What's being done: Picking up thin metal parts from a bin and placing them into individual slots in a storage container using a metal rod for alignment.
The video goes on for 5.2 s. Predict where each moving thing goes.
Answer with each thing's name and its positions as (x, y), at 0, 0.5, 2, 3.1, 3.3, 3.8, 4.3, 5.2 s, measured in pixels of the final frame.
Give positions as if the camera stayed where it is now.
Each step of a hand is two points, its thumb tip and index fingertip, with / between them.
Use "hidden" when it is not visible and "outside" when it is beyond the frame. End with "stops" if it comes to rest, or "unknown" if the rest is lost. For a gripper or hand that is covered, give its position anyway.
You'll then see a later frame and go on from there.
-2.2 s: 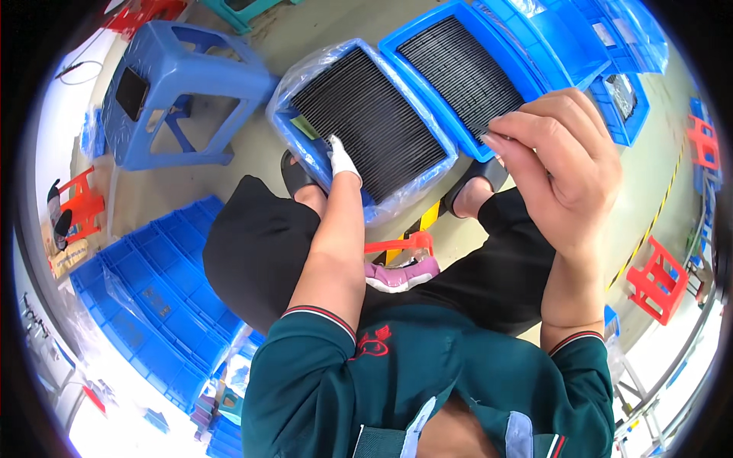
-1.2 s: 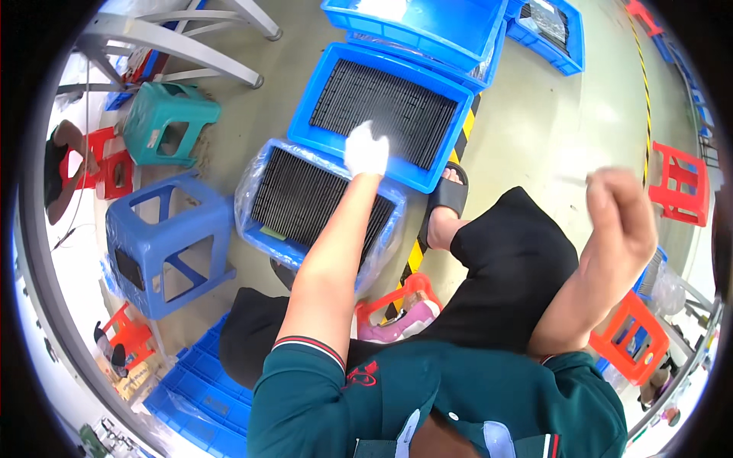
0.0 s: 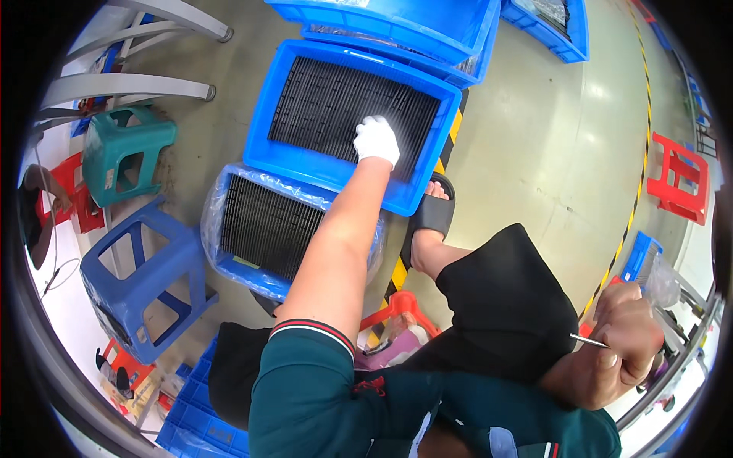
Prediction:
small metal pin: (593, 342) (599, 341) (270, 359) (210, 385) (214, 381) (223, 392) (221, 393) (231, 389)
bundle of thin dark metal rods: (376, 124) (379, 116) (208, 347) (185, 361) (186, 362) (189, 352) (192, 350) (196, 346)
left hand: (383, 136)/(374, 124) (380, 123)/(372, 119) (182, 348)/(167, 323) (165, 353)/(159, 347) (167, 353)/(161, 348) (172, 343)/(167, 336) (172, 342)/(170, 335) (177, 337)/(173, 330)
right hand: (598, 352)/(605, 338) (605, 349)/(608, 337) (290, 371)/(276, 347) (209, 388)/(205, 379) (214, 380)/(206, 379) (223, 390)/(219, 393) (224, 394)/(220, 394) (232, 385)/(228, 388)

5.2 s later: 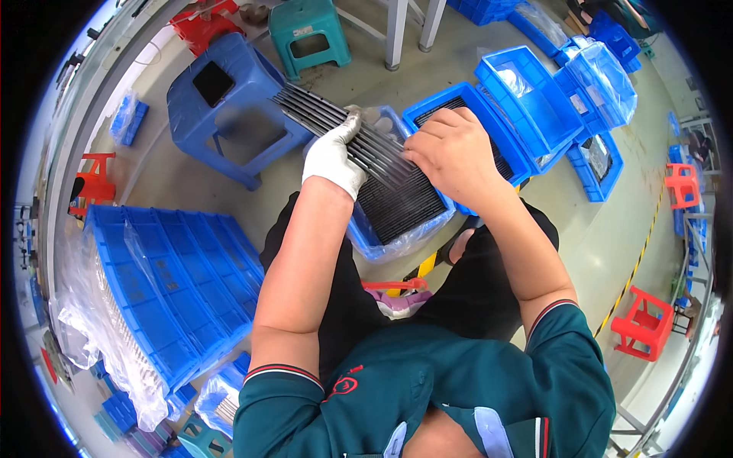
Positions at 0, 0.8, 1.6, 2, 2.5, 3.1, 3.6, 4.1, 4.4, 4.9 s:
small metal pin: (405, 153) (412, 135) (411, 136) (408, 141) (406, 138) (402, 144) (398, 152) (395, 153) (398, 145) (392, 155)
bundle of thin dark metal rods: (347, 135) (344, 133) (337, 129) (337, 131) (335, 131) (334, 132) (336, 130) (330, 132) stops
left hand: (354, 112)/(357, 108) (342, 112)/(350, 99) (335, 111)/(347, 97) (337, 112)/(347, 97) (337, 112)/(347, 97) stops
right hand: (413, 151)/(417, 146) (418, 140)/(421, 132) (417, 143)/(417, 135) (414, 147)/(416, 140) (415, 143)/(417, 137) (410, 147)/(413, 143) (406, 155)/(410, 150) (403, 156)/(407, 150) (404, 149)/(404, 141) (398, 159)/(402, 152)

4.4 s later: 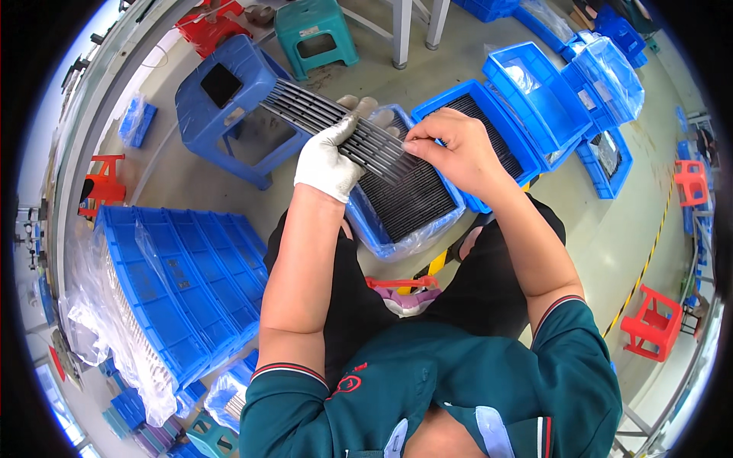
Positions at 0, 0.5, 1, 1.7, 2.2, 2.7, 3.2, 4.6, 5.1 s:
small metal pin: (407, 143) (401, 153) (400, 149) (398, 152) (404, 149) (392, 158) (378, 163) (412, 122) (492, 125)
bundle of thin dark metal rods: (339, 131) (339, 131) (339, 129) (337, 121) (339, 122) (336, 125) (331, 128) (351, 131) (394, 220)
left hand: (350, 114)/(351, 100) (347, 115)/(351, 99) (348, 114)/(352, 99) (357, 123)/(358, 95) (360, 122)/(358, 100) (353, 120)/(351, 104) (345, 119)/(338, 109) (362, 123)/(360, 111) (395, 223)/(397, 223)
right hand: (413, 147)/(413, 139) (407, 158)/(411, 150) (404, 153)/(409, 146) (407, 154)/(408, 147) (413, 149)/(415, 141) (398, 160)/(403, 154) (392, 170)/(385, 167) (416, 119)/(418, 115) (502, 125)/(503, 120)

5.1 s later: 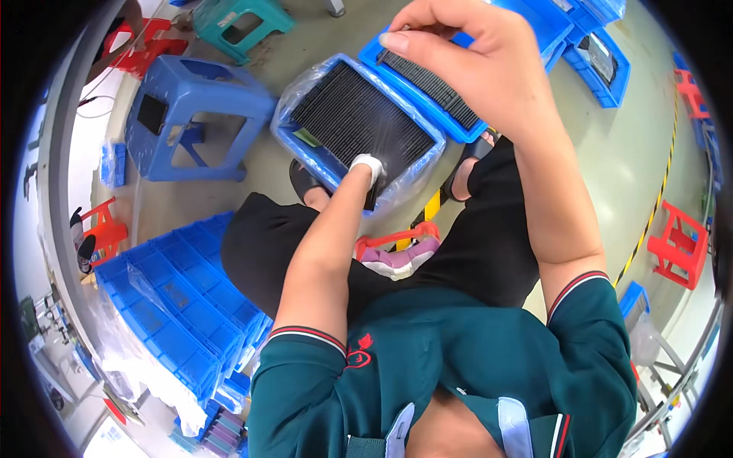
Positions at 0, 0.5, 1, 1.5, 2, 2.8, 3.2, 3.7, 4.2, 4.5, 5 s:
small metal pin: (386, 46) (430, 46) (428, 58) (424, 63) (426, 60) (424, 63) (422, 63) (401, 71) (459, 29) (580, 117) (549, 167)
bundle of thin dark metal rods: (378, 169) (389, 155) (389, 151) (393, 152) hidden hidden hidden hidden hidden hidden hidden
left hand: (380, 173)/(381, 172) (389, 155)/(385, 152) (392, 156)/(384, 145) (398, 159)/(396, 146) (395, 153)/(394, 148) (391, 149)/(387, 146) (369, 152)/(354, 151) (334, 166)/(351, 163) (350, 158)/(352, 175) (369, 124)/(348, 122) (450, 93)/(443, 82)
right hand: (398, 40)/(402, 32) (446, 45)/(446, 35) (444, 57)/(441, 46) (440, 62)/(437, 51) (437, 63)/(431, 50) (435, 65)/(429, 53) (433, 65)/(430, 54) (422, 62)/(418, 53) (488, 41)/(492, 33) (581, 119)/(586, 114) (550, 177)/(561, 160)

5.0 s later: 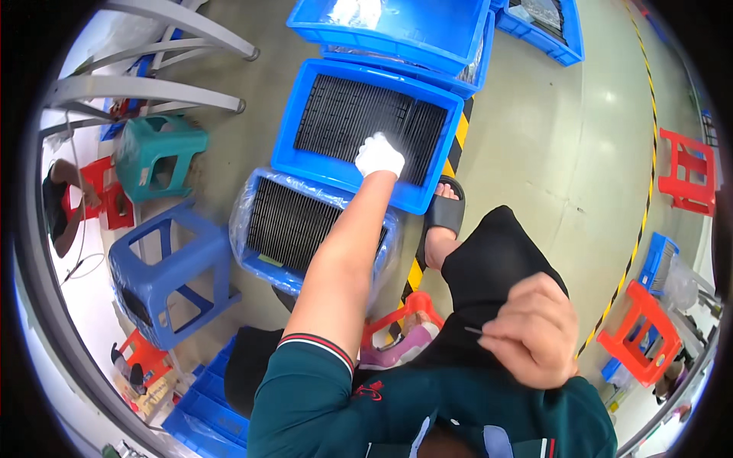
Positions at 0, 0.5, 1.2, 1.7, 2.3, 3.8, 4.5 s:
small metal pin: (479, 332) (495, 318) (476, 334) (368, 326) (239, 340) (246, 348) (243, 351)
bundle of thin dark metal rods: (381, 137) (386, 131) (377, 161) (245, 283) (211, 319) stops
left hand: (389, 150)/(377, 139) (388, 129)/(378, 124) (378, 152)/(385, 138) (214, 268)/(217, 255) (185, 308)/(183, 300) (194, 313)/(190, 301) (196, 309)/(190, 297)
right hand: (484, 336)/(492, 324) (500, 330)/(507, 313) (483, 341)/(494, 327) (372, 327)/(376, 318) (237, 343)/(236, 330) (250, 350)/(249, 343) (247, 350)/(243, 349)

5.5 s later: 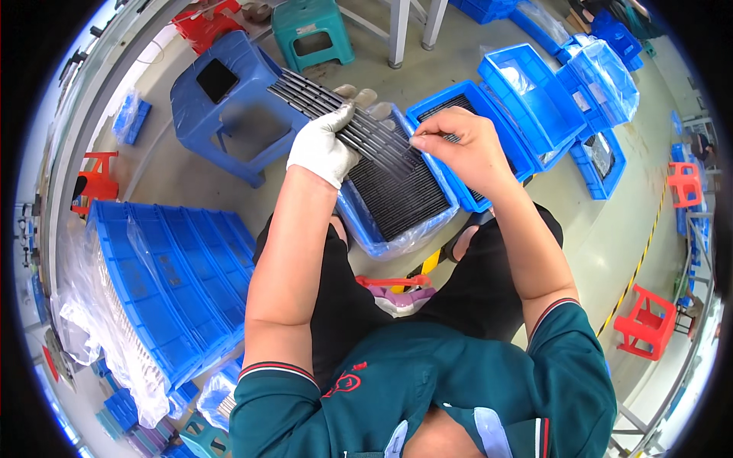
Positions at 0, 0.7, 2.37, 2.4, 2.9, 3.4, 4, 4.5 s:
small metal pin: (411, 139) (403, 158) (391, 159) (393, 157) (392, 156) (381, 158) (449, 113) (510, 147)
bundle of thin dark metal rods: (347, 123) (349, 125) (339, 121) (338, 122) (339, 126) (332, 123) (360, 137) (416, 224)
left hand: (348, 103)/(352, 90) (345, 105)/(350, 91) (341, 102)/(343, 90) (341, 103)/(344, 91) (339, 110)/(337, 102) (330, 108)/(326, 102) (374, 136)/(373, 130) (409, 228)/(407, 227)
right hand: (419, 144)/(421, 137) (413, 158)/(414, 151) (403, 159)/(405, 152) (404, 157)/(405, 150) (400, 157)/(401, 151) (395, 167)/(389, 160) (461, 113)/(464, 108) (517, 149)/(522, 144)

